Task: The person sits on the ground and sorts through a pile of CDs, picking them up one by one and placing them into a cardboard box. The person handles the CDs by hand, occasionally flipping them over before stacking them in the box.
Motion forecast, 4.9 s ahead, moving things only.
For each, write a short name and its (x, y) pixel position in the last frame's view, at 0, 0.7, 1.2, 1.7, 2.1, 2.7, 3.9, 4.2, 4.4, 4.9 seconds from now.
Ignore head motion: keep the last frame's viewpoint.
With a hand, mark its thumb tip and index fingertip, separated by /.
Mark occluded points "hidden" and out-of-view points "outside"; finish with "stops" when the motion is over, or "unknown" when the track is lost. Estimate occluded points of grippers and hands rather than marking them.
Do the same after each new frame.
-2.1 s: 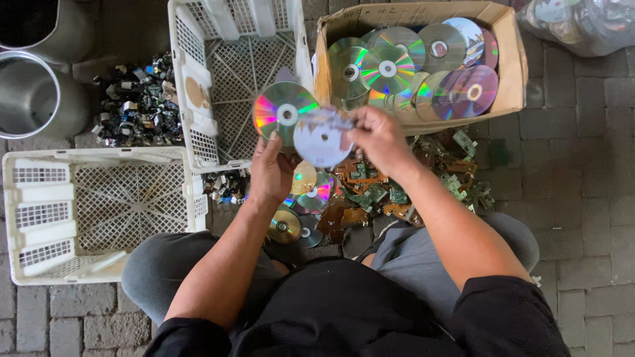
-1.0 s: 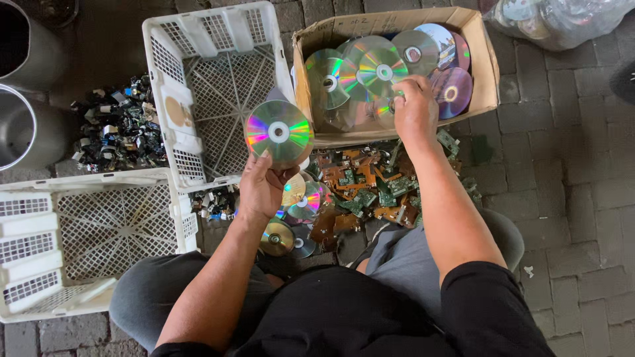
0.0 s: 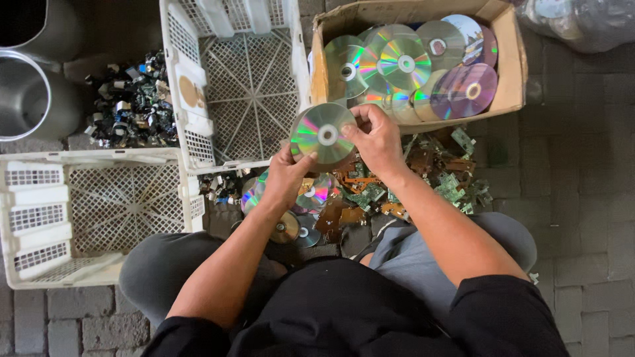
silver-green CD: (326, 135) (411, 59) (432, 64) stops
copper-brown CD: hidden (319, 135) (316, 137) (318, 133) (332, 124) (450, 59) (424, 37) stops
translucent lavender disc piece: hidden (325, 95) (319, 94) (315, 91) (311, 90) (318, 94) (385, 94) (455, 68) (467, 64) (476, 53)
silver CD with clear hub: hidden hidden hidden hidden (290, 120) (307, 133) (323, 144) (321, 142) (320, 141) (317, 135)
left hand: (316, 152)/(309, 146) (305, 144)/(300, 147) (302, 147)/(300, 146) (306, 145)/(297, 143) (294, 140)/(295, 141) (293, 139)/(297, 139) (309, 152)/(313, 156) (304, 150)/(312, 150) (301, 151)/(310, 142) (300, 145)/(305, 139)
right hand: (344, 124)/(350, 115) (427, 79)/(436, 64) (438, 79)/(449, 71) (346, 123)/(345, 110) (354, 120)/(354, 103) (447, 78)/(467, 68) (401, 86)/(402, 82) (468, 77)/(473, 66) (477, 75)/(476, 70) (389, 97)/(389, 84)

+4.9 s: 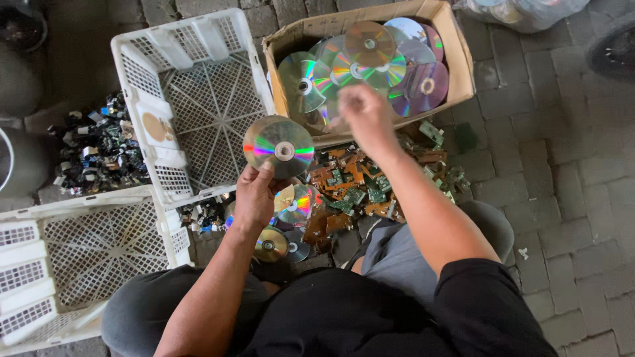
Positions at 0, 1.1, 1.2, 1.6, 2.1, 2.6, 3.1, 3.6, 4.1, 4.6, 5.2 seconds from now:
silver CD with clear hub: (284, 151) (404, 57) (423, 55) (428, 52) stops
golden-silver CD: hidden (276, 146) (277, 146) (278, 147) (289, 150) (394, 62) stops
CD with gold printed label: (284, 198) (284, 198) (284, 198) (284, 198) (284, 198) (284, 198) (284, 198) (284, 198) (284, 198) (267, 207) (270, 202)
left hand: (269, 163)/(273, 156) (264, 163)/(274, 152) (264, 163)/(274, 152) (269, 162)/(279, 156) (275, 165)/(282, 168) (262, 164)/(279, 156) (251, 182)/(266, 170) (148, 202)/(164, 179) (159, 182)/(169, 168) (186, 187)/(195, 171) (209, 196)/(211, 176)
right hand: (346, 105)/(344, 92) (407, 78)/(416, 60) (418, 79)/(432, 59) (399, 81)/(416, 66) (305, 140)/(309, 141) (412, 71)/(411, 65) (414, 77)/(425, 62) (318, 139)/(319, 147) (295, 200)/(286, 178) (280, 206)/(280, 191) (289, 207)/(279, 188)

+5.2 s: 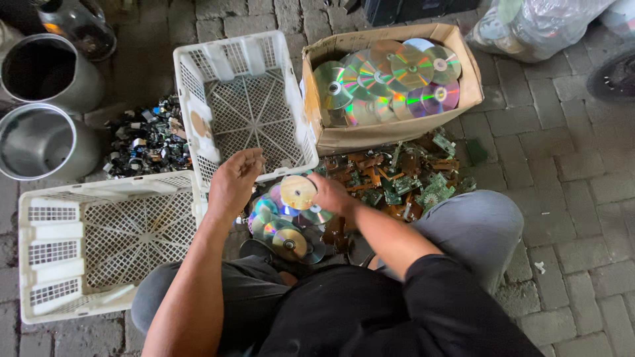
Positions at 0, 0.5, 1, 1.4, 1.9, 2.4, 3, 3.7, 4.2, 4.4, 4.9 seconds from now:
CD with gold printed label: (298, 192) (315, 158) (321, 159) (320, 159) (320, 165) (324, 165) (323, 165) (332, 156) (373, 91) (367, 87) (352, 92)
dark purple DVD: (283, 199) (283, 180) (322, 191) (325, 190) (328, 196) (330, 195) (330, 197) (329, 186) (305, 164) (295, 159) (289, 159)
silver-green CD: (316, 209) (330, 191) (331, 203) (330, 205) (331, 212) (333, 211) (334, 213) (334, 210) (318, 189) (307, 183) (300, 183)
bunch of silver and yellow-label CDs: hidden hidden hidden hidden hidden hidden hidden hidden (300, 140) (289, 134) (285, 134)
left hand: (257, 162)/(259, 148) (274, 175)/(255, 157) (320, 180)/(291, 151) (316, 178)/(319, 177) (323, 182)/(320, 179) (330, 184)/(327, 176) (326, 186)/(325, 177) (329, 186)/(328, 183) (296, 166)/(308, 169) (272, 159)/(295, 157) (267, 164)/(288, 160)
right hand: (314, 198)/(306, 182) (335, 181)/(328, 145) (333, 173)/(328, 153) (338, 162)/(341, 140) (338, 166)/(338, 145) (342, 160)/(343, 150) (346, 153)/(345, 148) (355, 142)/(353, 149) (396, 94)/(394, 96) (381, 104)/(382, 98) (365, 103)/(366, 92)

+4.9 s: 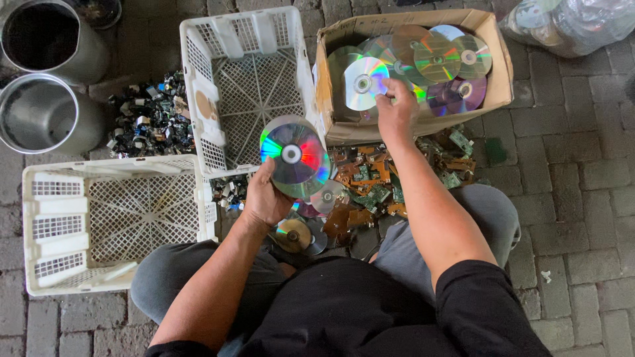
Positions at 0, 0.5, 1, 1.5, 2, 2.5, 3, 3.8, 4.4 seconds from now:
CD with gold printed label: (365, 83) (351, 82) stops
dark purple DVD: (292, 154) (291, 152) (296, 138) (327, 109) (377, 67) (376, 67) (371, 64) stops
silver-green CD: (302, 178) (301, 177) (303, 165) (311, 148) (303, 140) (305, 136) (309, 134) (375, 78) (399, 65)
bunch of silver and yellow-label CDs: (290, 126) (288, 125) (278, 122) (286, 121) (286, 114) stops
left hand: (268, 157)/(291, 154) (260, 148)/(291, 145) (283, 152)/(284, 143) (297, 144)/(293, 140) (285, 137)/(284, 132) (275, 129)/(293, 128) (282, 132)/(294, 127) (284, 136)/(283, 128) (278, 136)/(291, 131)
right hand: (379, 96)/(381, 84) (363, 102)/(379, 67) (315, 141)/(319, 125) (347, 122)/(349, 121) (394, 79)/(402, 69) (391, 82)/(402, 68) (363, 94)/(362, 89) (391, 85)/(396, 74) (410, 82)/(424, 70)

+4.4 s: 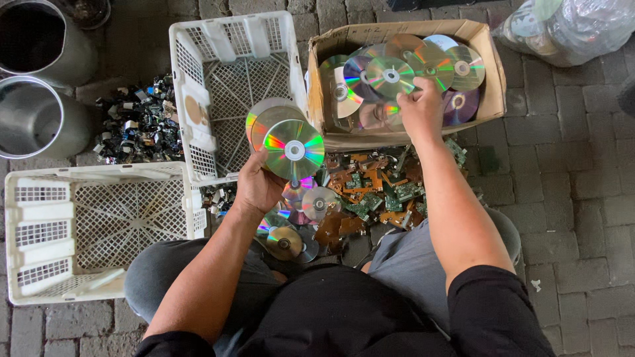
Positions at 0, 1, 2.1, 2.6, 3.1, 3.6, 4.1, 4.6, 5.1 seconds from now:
silver-green CD: (294, 150) (306, 148) (413, 73) (412, 73) (407, 72) stops
CD with white label: hidden hidden (301, 140) (303, 141) (305, 142) (422, 62) (435, 71) (429, 67) (429, 67)
mini CD: hidden hidden hidden hidden hidden (308, 143) (312, 149) (315, 146) (330, 132)
left hand: (266, 146)/(280, 141) (279, 148)/(283, 143) (273, 142)/(274, 138) (274, 143)/(274, 137) (278, 145)/(278, 139) (272, 143)/(277, 135) (263, 144)/(284, 140) (272, 146)/(278, 136) (271, 144)/(277, 136)
right hand: (402, 93)/(416, 81) (330, 141)/(332, 136) (423, 92)/(431, 84) (417, 90)/(420, 88) (341, 130)/(341, 119) (431, 77)/(439, 73) (434, 95)/(438, 83) (366, 105)/(366, 97) (344, 128)/(341, 118)

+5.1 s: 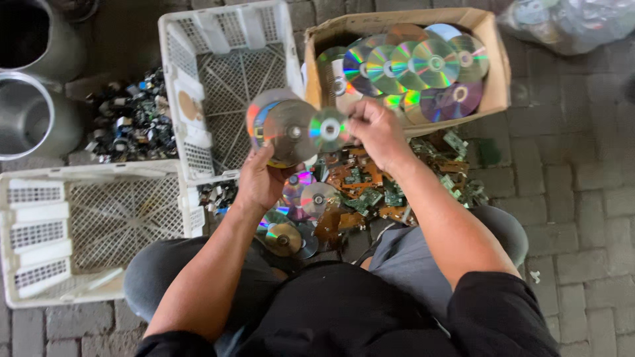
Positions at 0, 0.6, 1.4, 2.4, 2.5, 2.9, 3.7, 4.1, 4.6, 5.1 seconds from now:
mini CD: (329, 130) (362, 110) hidden hidden hidden hidden hidden hidden hidden hidden
smoky translucent disc: (294, 132) (299, 133) (307, 135) (450, 61) (449, 61) (451, 63) stops
disc with cartoon train label: hidden hidden (277, 129) (292, 139) (293, 139) (298, 138) (301, 138) (312, 133) (454, 58) (470, 60)
bunch of silver and yellow-label CDs: (272, 116) (277, 117) (279, 117) (284, 118) (283, 118) (283, 120) (283, 120) (283, 123) (292, 127) (295, 131)
left hand: (269, 143)/(275, 134) (269, 143)/(277, 134) (278, 147)/(287, 142) (261, 140)/(286, 135) (262, 140)/(287, 136) (268, 143)/(289, 138) (274, 144)/(288, 136) (274, 143)/(291, 138) (273, 145)/(283, 133) (277, 147)/(283, 136)
right hand: (344, 125)/(341, 115) (378, 103)/(376, 95) (334, 135)/(333, 117) (458, 80)/(472, 74) (458, 80)/(471, 75) (455, 82)/(468, 77) (327, 132)/(331, 113) (333, 134)/(338, 117) (478, 64)/(482, 64) (462, 84)/(472, 81)

